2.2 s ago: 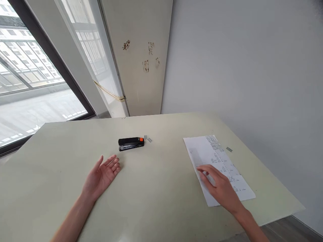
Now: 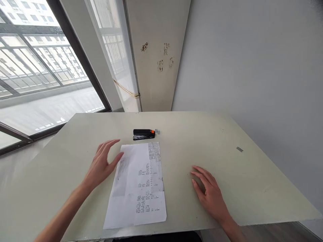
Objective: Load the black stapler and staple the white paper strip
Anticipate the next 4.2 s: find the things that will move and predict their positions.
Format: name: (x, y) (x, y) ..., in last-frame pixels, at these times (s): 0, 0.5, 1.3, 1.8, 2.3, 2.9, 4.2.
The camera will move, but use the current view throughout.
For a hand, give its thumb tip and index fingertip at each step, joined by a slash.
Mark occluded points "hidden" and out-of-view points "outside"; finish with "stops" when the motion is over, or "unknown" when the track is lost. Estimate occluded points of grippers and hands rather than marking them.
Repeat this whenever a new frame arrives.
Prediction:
black stapler with orange button: (144, 134) (144, 133) (187, 163) (187, 166) (187, 167) (188, 167) (189, 163)
left hand: (122, 155)/(119, 142) (143, 133)/(141, 131) (185, 165)/(182, 161) (177, 173)/(176, 158) (158, 171)/(161, 156) (178, 168)/(177, 166) (156, 132)/(155, 131)
right hand: (195, 182)/(190, 174) (195, 181)/(191, 174) (207, 172)/(202, 166) (204, 164)/(196, 162) (203, 163)/(196, 163) (195, 171)/(195, 164) (196, 166)/(195, 161)

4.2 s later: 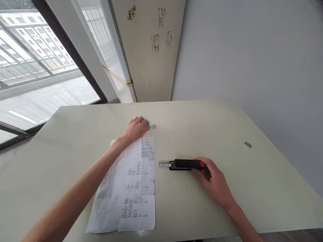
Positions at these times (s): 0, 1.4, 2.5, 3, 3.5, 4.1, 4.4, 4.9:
black stapler with orange button: (187, 164) (187, 164) (188, 169) (188, 170) (189, 170) (191, 170) (190, 170) (187, 172)
white paper with writing: (127, 184) (127, 184) (127, 184) (127, 184) (129, 196) (136, 205) (143, 200) (152, 202)
small strip of silver staples: (149, 126) (163, 164) hidden hidden hidden hidden hidden hidden
left hand: (149, 127)/(149, 126) (162, 165)/(163, 164) (177, 172)/(172, 166) (156, 149)/(153, 144) (140, 139)/(135, 146) (149, 155)/(150, 148) (157, 210)/(166, 189) (167, 209)/(175, 187)
right hand: (196, 168)/(194, 161) (196, 169)/(194, 161) (194, 172)/(193, 165) (193, 175)/(192, 167) (191, 176)/(192, 168) (193, 177)/(191, 168) (193, 165)/(187, 161) (173, 153)/(170, 152)

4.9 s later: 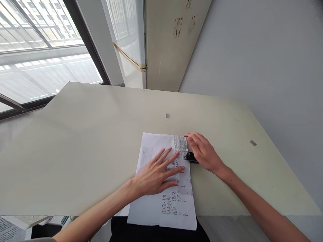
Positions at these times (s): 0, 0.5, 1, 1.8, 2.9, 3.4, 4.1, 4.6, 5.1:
white paper with writing: (163, 179) (163, 180) (163, 180) (164, 180) (153, 179) (147, 181) (150, 197) (201, 180) (223, 159)
left hand: (178, 186)/(187, 168) (178, 186)/(185, 169) (179, 187)/(186, 169) (180, 189)/(186, 169) (168, 186)/(175, 167) (152, 168)/(155, 149) (149, 181)/(154, 161) (139, 177)/(144, 158) (143, 176)/(148, 158)
right hand: (189, 138)/(182, 138) (186, 139)/(181, 138) (186, 139)/(181, 138) (184, 141)/(181, 136) (191, 149)/(185, 140) (178, 208)/(174, 210) (176, 203)/(171, 201) (239, 184)/(231, 181) (243, 161)/(249, 153)

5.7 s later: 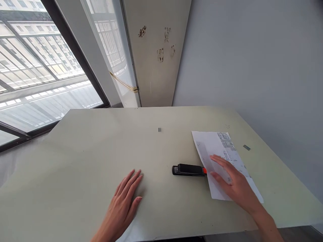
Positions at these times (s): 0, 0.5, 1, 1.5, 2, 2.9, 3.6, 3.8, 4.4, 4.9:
black stapler with orange button: (189, 170) (180, 172) (167, 165) (168, 162) (166, 157) (167, 158) (167, 158) (167, 158) (167, 168) (170, 160)
left hand: (139, 196)/(143, 176) (140, 197)/(142, 176) (141, 198)/(142, 176) (146, 177)/(148, 164) (159, 160)/(158, 158) (123, 139)/(139, 140) (120, 136)/(136, 140) (126, 137)/(139, 141) (140, 146)/(148, 145) (142, 147)/(146, 144)
right hand: (214, 172)/(211, 158) (181, 177)/(177, 170) (167, 168)/(163, 163) (168, 166)/(167, 160) (174, 152)/(171, 149) (177, 149)/(171, 150) (173, 154)/(171, 151) (168, 162)/(168, 157) (168, 162)/(165, 163) (170, 157)/(171, 156)

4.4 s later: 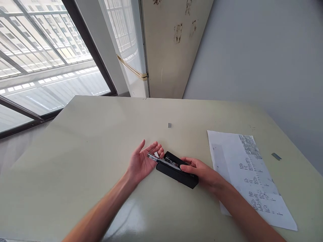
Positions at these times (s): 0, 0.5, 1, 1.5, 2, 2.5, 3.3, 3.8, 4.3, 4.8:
black stapler with orange button: (177, 170) (181, 162) (180, 160) (183, 153) (152, 132) (145, 124) stops
white paper with writing: (246, 177) (246, 177) (246, 177) (246, 177) (246, 177) (246, 177) (246, 177) (246, 177) (241, 173) (238, 173)
small strip of silver staples: (156, 155) hidden hidden hidden (142, 153) (142, 151) (271, 167) (278, 167) stops
left hand: (147, 141)/(156, 142) (150, 143)/(154, 141) (164, 164)/(169, 148) (139, 141)/(144, 140) (135, 140)/(143, 140) (132, 141)/(145, 135) (138, 139)/(148, 137) (137, 138)/(146, 136) stops
right hand: (180, 166)/(175, 164) (183, 160)/(182, 157) (181, 159)/(181, 153) (182, 158)/(185, 148) (151, 135)/(150, 126) (143, 152)/(142, 148) (273, 170)/(279, 169) (278, 171)/(289, 171) (261, 177)/(263, 169) (258, 177)/(257, 166)

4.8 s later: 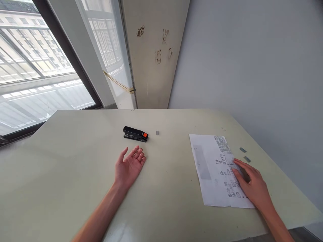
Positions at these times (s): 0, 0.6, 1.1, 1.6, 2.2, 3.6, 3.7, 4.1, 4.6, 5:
black stapler with orange button: (136, 134) (136, 134) (136, 134) (136, 134) (136, 134) (138, 135) (146, 138) (186, 161) (186, 164) (184, 164)
white paper with writing: (220, 170) (207, 179) (191, 186) (161, 197) (138, 198) stops
left hand: (130, 149)/(136, 146) (130, 150)/(137, 148) (131, 150)/(137, 149) (147, 162)/(148, 161) (133, 162)/(133, 159) (138, 137)/(136, 133) (146, 141)/(143, 137) (185, 166)/(182, 160) (183, 171)/(180, 158) (178, 170)/(175, 163)
right hand: (234, 170)/(233, 161) (222, 176)/(221, 166) (206, 180)/(205, 169) (180, 188)/(179, 175) (170, 175)/(165, 175) (172, 153)/(169, 154) (176, 149)/(173, 150) (193, 143)/(190, 146) (190, 147)/(188, 149) (189, 147)/(187, 149)

